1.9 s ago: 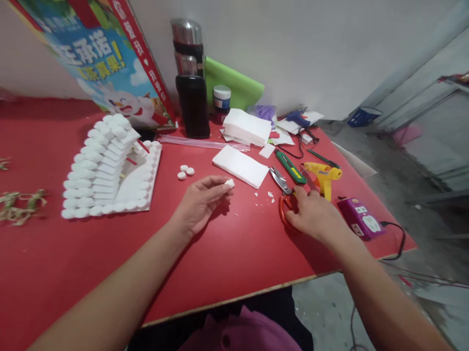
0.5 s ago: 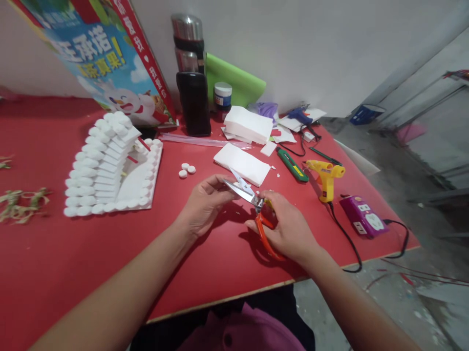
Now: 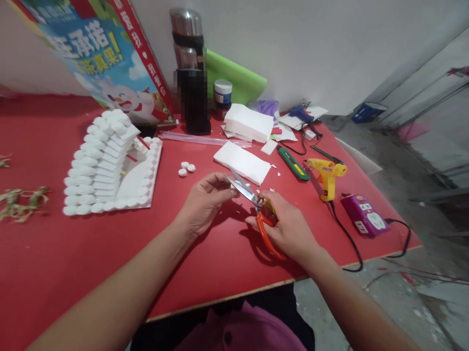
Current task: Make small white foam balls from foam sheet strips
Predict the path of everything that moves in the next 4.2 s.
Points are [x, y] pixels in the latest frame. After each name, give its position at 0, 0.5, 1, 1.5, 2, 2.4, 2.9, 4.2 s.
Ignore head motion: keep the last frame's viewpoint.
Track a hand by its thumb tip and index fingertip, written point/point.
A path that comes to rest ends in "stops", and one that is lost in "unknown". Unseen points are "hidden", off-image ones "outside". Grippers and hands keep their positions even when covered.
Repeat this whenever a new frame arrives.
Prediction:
scissors with red and yellow handles: [259, 203] [260, 203] [297, 188] [293, 188] stops
small white ball: [234, 186] [233, 185] [235, 185] [220, 175] [232, 198] [233, 193] [230, 183] [230, 181]
left hand: [241, 192]/[231, 185] [241, 190]/[231, 183] [237, 188]/[235, 181] [224, 175]/[223, 176] [235, 195]/[231, 204] [234, 193]/[232, 198] [233, 188]/[230, 184] [232, 184]/[233, 179]
right hand: [249, 216]/[255, 203] [250, 217]/[256, 203] [294, 193]/[301, 188] [230, 178]/[224, 165] [223, 207]/[226, 203] [226, 202]/[228, 198] [233, 172]/[235, 187] [231, 179]/[235, 189]

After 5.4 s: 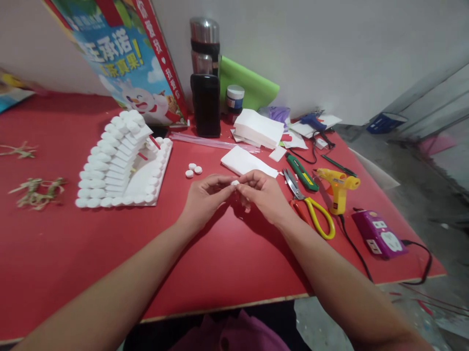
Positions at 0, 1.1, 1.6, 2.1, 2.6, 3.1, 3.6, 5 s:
small white ball: [235, 183] [234, 184] [237, 189] [205, 172] [198, 175] [198, 171] hidden hidden
left hand: [242, 186]/[237, 182] [240, 188]/[235, 186] [241, 190]/[234, 197] [208, 174]/[204, 175] [198, 177]/[196, 174] [198, 175]/[194, 174] [201, 163]/[187, 167] [217, 175]/[219, 173]
right hand: [233, 186]/[240, 185] [241, 180]/[241, 181] [233, 194]/[231, 189] [253, 174]/[249, 169] [256, 173]/[252, 171] [255, 174]/[249, 177] [208, 242]/[226, 200] [259, 171]/[260, 176]

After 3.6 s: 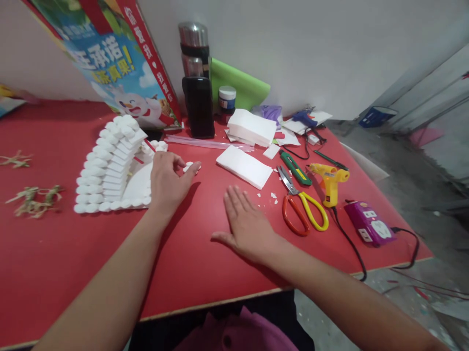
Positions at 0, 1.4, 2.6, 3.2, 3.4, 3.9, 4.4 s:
thin white sheet: [244, 167] [240, 165] [241, 197] [234, 192] [239, 196] [241, 193] [242, 202]
left hand: [196, 164]/[182, 169] [212, 175]/[214, 172] [219, 180]/[221, 177] [213, 179]/[213, 176] [216, 181]/[217, 180] [216, 179]/[217, 174] [217, 174]/[229, 184]
right hand: [206, 240]/[222, 198] [253, 168]/[254, 174] [240, 181]/[235, 173] [257, 165]/[260, 167] [257, 153]/[250, 171] [240, 178]/[233, 171] [242, 181]/[235, 183]

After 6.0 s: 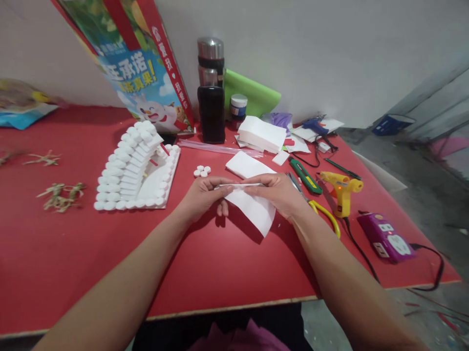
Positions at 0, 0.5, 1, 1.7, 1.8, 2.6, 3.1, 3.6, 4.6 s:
thin white sheet: [252, 207] [251, 205] [258, 211] [256, 206] [255, 206] [254, 205] [256, 204] [265, 227] [277, 221]
left hand: [236, 188]/[238, 188] [226, 185]/[237, 185] [235, 192]/[241, 186] [238, 196]/[241, 185] [237, 196]/[242, 184] [234, 191]/[239, 187] [229, 185]/[231, 184] [239, 201]/[237, 203] [237, 191]/[239, 198]
right hand: [243, 191]/[241, 184] [249, 194]/[241, 188] [249, 194]/[241, 193] [241, 196]/[239, 199] [241, 197]/[238, 199] [246, 198]/[239, 187] [255, 199]/[244, 187] [227, 207]/[228, 210] [243, 193]/[245, 199]

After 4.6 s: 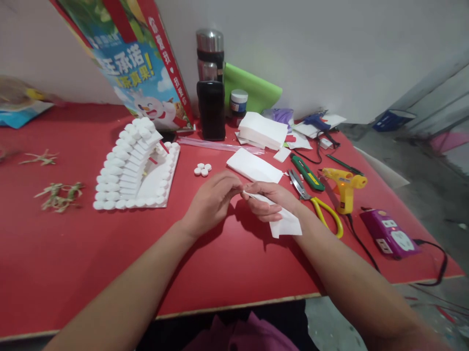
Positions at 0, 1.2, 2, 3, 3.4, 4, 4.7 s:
thin white sheet: [281, 218] [284, 226] [245, 188] [260, 223] [258, 215] [261, 214] [257, 211]
left hand: [239, 189]/[242, 196] [243, 195]/[242, 199] [241, 183]/[240, 192] [236, 186]/[236, 190] [236, 188]/[241, 190] stops
right hand: [245, 191]/[248, 196] [245, 198]/[249, 203] [246, 189]/[248, 197] [239, 187]/[244, 193] [237, 184]/[245, 188] stops

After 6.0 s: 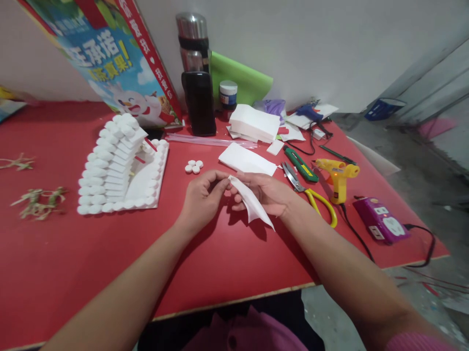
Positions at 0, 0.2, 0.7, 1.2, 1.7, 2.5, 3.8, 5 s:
thin white sheet: [251, 203] [252, 205] [254, 204] [252, 210] [232, 181] [232, 179] [256, 209] [257, 207]
right hand: [234, 177]/[232, 182] [233, 179]/[231, 184] [231, 180]/[237, 183] [230, 178]/[235, 184] [232, 182]/[234, 186] [234, 180]/[237, 186] [233, 182]/[241, 186] [236, 184]/[236, 190]

